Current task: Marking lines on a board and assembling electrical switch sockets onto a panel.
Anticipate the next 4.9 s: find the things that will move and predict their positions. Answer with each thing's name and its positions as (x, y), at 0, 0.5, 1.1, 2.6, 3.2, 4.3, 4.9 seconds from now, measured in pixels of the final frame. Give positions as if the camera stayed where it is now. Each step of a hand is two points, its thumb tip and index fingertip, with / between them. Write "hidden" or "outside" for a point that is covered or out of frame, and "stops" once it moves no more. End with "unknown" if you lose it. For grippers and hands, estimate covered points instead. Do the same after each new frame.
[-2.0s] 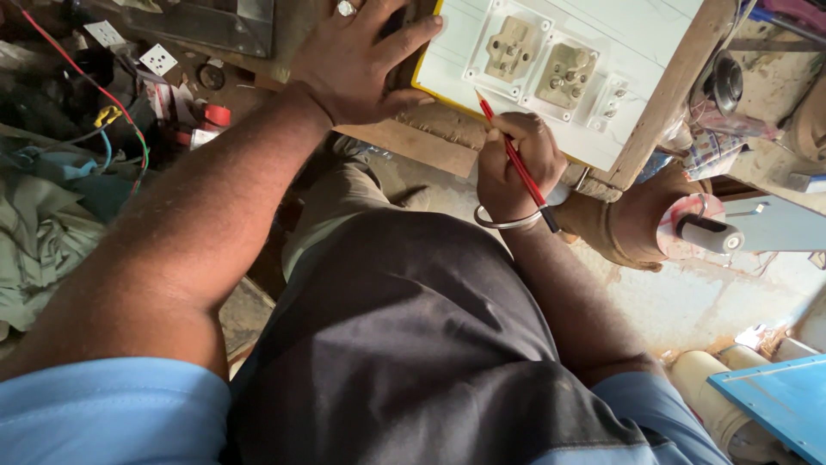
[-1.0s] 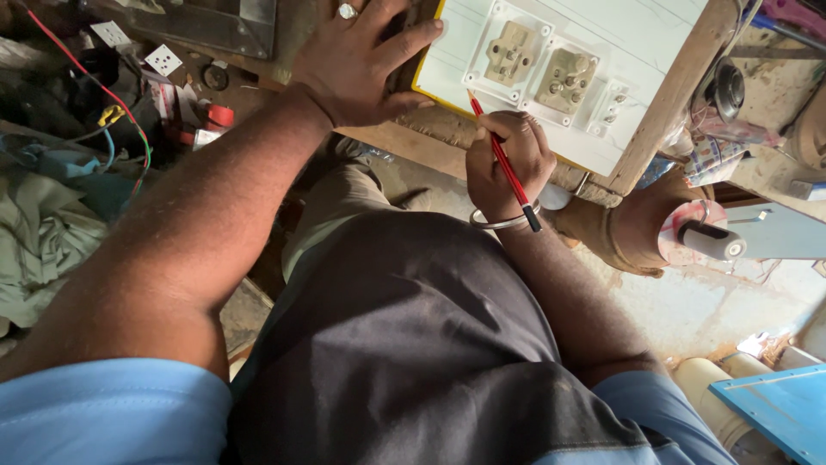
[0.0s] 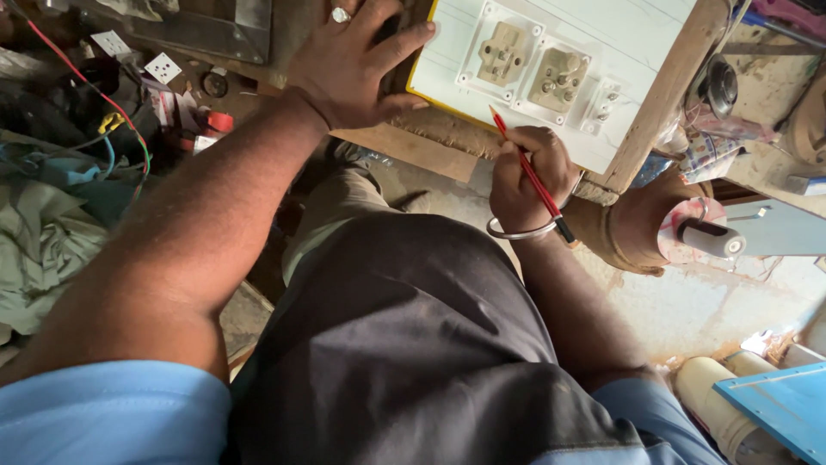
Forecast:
red pencil: (532, 174) (527, 174) (523, 174) (530, 179) (542, 187) stops
right hand: (513, 142)/(512, 137) (510, 141)/(512, 133) (511, 145)/(511, 136) (518, 152)/(518, 141) (525, 154)/(526, 147) (528, 160)/(529, 151) (529, 158)/(533, 150)

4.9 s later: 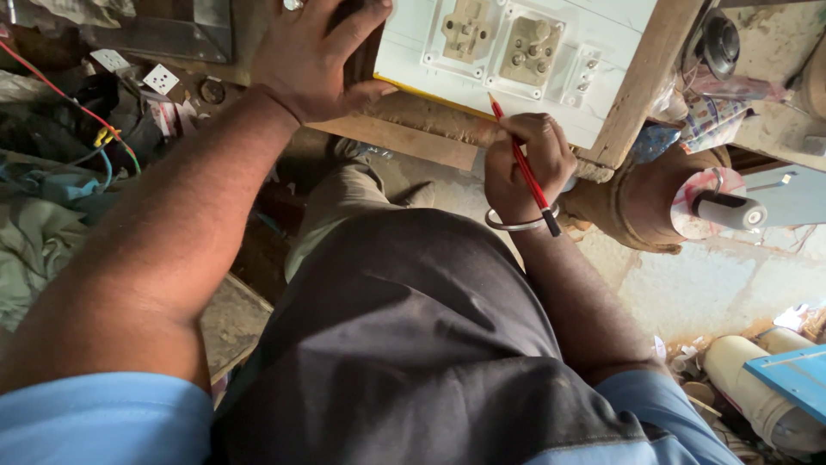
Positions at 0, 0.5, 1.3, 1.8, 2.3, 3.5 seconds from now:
red pencil: (524, 164) (565, 179) (561, 178) (595, 188) (582, 183) (602, 191)
right hand: (509, 135)/(511, 126) (549, 147)/(548, 142) (548, 147)/(546, 142) (577, 151)/(578, 144) (569, 144)/(572, 138) (589, 154)/(591, 148)

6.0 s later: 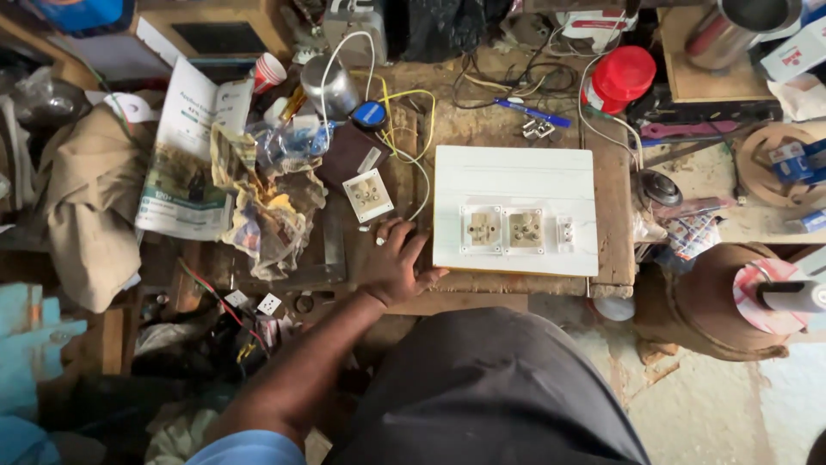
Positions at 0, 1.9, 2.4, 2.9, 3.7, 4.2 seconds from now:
red pencil: hidden hidden hidden hidden (676, 335) (686, 350)
square white switch module: (481, 229) (481, 229) (481, 229) (481, 229) (443, 145) (425, 103)
square white socket module: (524, 230) (524, 230) (524, 230) (524, 230) (488, 139) (477, 122)
left hand: (445, 273)/(427, 232) (491, 251)/(474, 206) (519, 237)/(503, 190) (525, 245)/(514, 195) (505, 165)/(491, 120) (498, 94)/(485, 75)

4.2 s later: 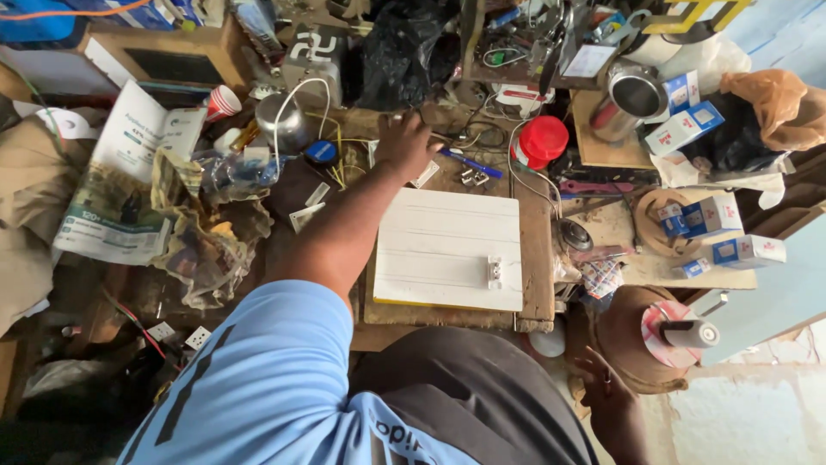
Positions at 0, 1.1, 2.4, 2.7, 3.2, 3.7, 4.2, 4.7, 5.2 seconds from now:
red pencil: (607, 376) (606, 363) (588, 342) (581, 342) (566, 331) (563, 327) (574, 316) (580, 330) (520, 310)
square white switch module: (377, 154) (366, 178) stops
square white socket module: (423, 172) (400, 184) stops
square white socket module: (306, 217) (309, 243) stops
steel try square: (277, 284) (277, 284) (277, 284) (259, 283) (235, 318) (249, 343) (377, 272) (432, 259) (466, 264)
left hand: (441, 149)/(430, 133) (306, 210)/(293, 203) (260, 337)/(246, 311) (259, 331)/(245, 317) (225, 385)/(230, 386) (254, 416)/(249, 415) (355, 362)/(354, 325) (415, 326)/(426, 309) (440, 322)/(467, 310)
right hand: (588, 375)/(589, 350) (584, 349)/(572, 330) (572, 329)/(552, 319) (562, 326)/(545, 319) (547, 318)/(532, 313) (543, 316)/(529, 307) (544, 302)/(538, 294) (552, 313)/(544, 301) (505, 312)/(510, 296)

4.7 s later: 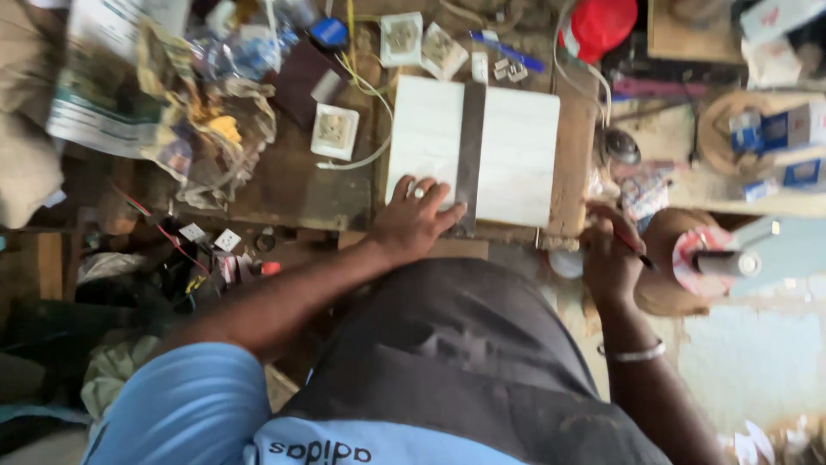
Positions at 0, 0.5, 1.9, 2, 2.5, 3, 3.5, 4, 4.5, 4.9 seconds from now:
red pencil: (627, 245) (563, 218) (562, 218) (562, 218) (562, 219) (560, 219) (559, 220) (583, 235) (566, 243) (563, 224)
steel try square: (470, 155) (512, 162) stops
left hand: (446, 224)/(460, 209) (473, 223)/(504, 213) (482, 227)/(512, 213) (482, 228)/(512, 213) (482, 231)/(510, 216) (484, 234)/(511, 217) (480, 230)/(510, 216) (486, 231)/(510, 214) (483, 232)/(508, 215) (486, 240)/(509, 215)
right hand: (599, 224)/(592, 211) (546, 219)/(555, 202) (543, 220)/(552, 199) (543, 220)/(551, 200) (542, 221)/(552, 202) (541, 223)/(550, 202) (540, 223)/(550, 202) (566, 222)/(570, 199) (553, 232)/(549, 221) (548, 213)/(546, 206)

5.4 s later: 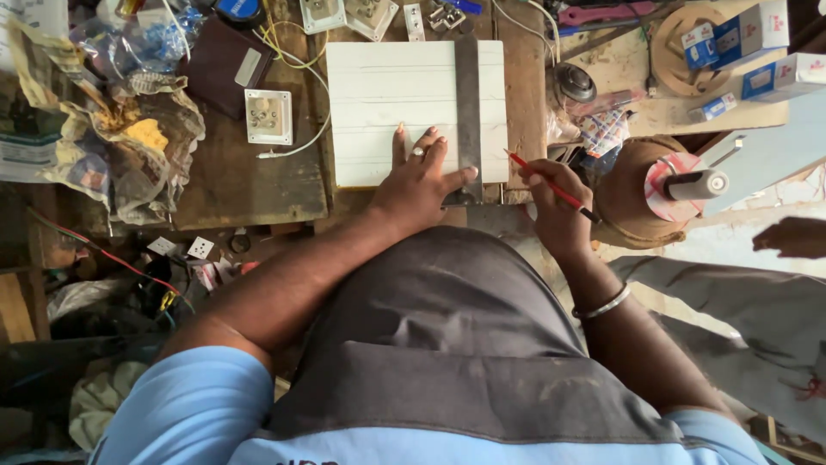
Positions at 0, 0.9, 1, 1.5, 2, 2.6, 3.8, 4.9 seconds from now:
red pencil: (551, 185) (528, 188) (527, 189) (516, 192) (522, 169) (514, 138) (514, 130) (508, 135)
steel try square: (467, 116) (455, 113) (455, 113) (455, 110) (452, 107) (456, 117) (464, 108) (461, 110)
left hand: (445, 198)/(473, 175) (431, 191)/(459, 171) (430, 188)/(460, 171) (430, 180)/(460, 166) (429, 201)/(459, 165) (444, 206)/(461, 170) (450, 197)/(469, 163) (442, 188)/(467, 165)
right hand: (533, 179)/(526, 170) (512, 188)/(511, 166) (512, 189)/(509, 166) (504, 189)/(497, 170) (498, 158)/(495, 157) (503, 141)/(502, 121) (505, 136)/(504, 113) (498, 142)/(499, 117)

